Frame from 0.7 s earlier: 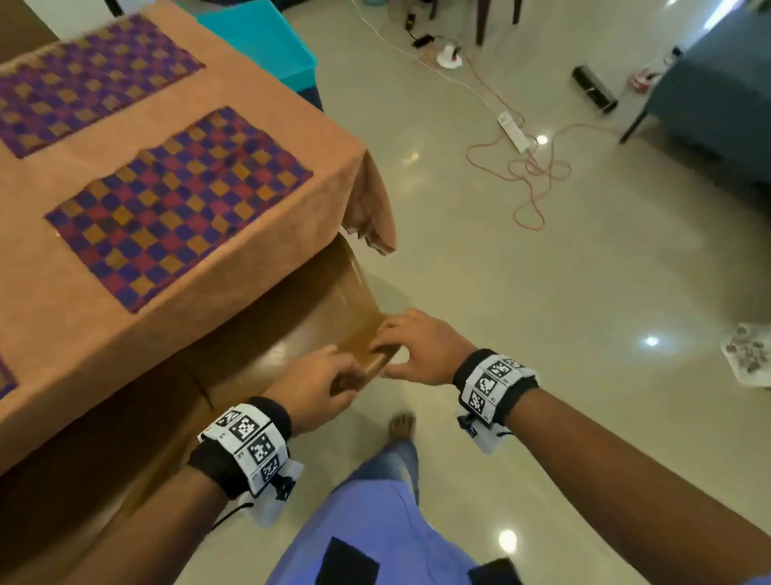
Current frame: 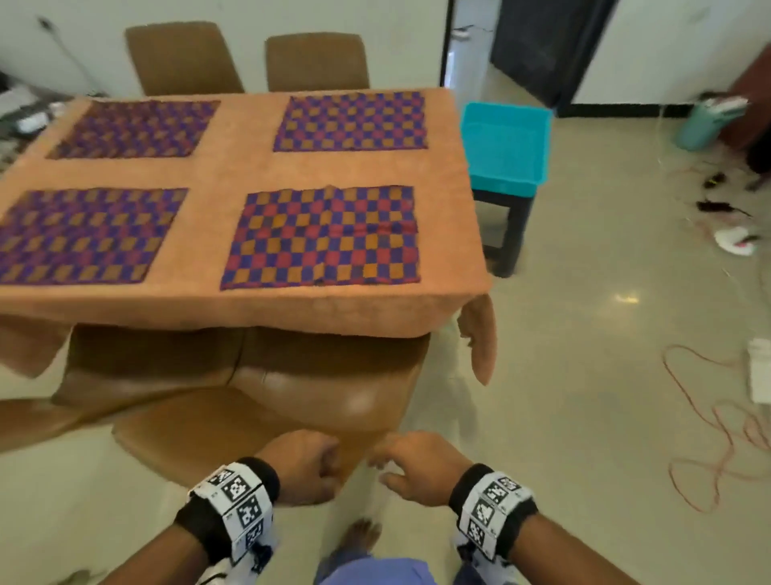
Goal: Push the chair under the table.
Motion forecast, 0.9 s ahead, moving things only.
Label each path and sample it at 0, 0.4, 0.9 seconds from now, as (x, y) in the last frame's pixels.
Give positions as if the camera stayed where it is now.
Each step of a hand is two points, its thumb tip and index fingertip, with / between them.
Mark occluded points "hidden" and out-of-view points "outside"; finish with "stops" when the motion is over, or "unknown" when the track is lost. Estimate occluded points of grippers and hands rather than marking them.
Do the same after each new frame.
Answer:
left hand: (341, 489)/(338, 467) (427, 416)/(421, 407) (431, 288)/(420, 278)
right hand: (383, 473)/(370, 461) (479, 370)/(462, 363) (462, 272)/(446, 256)

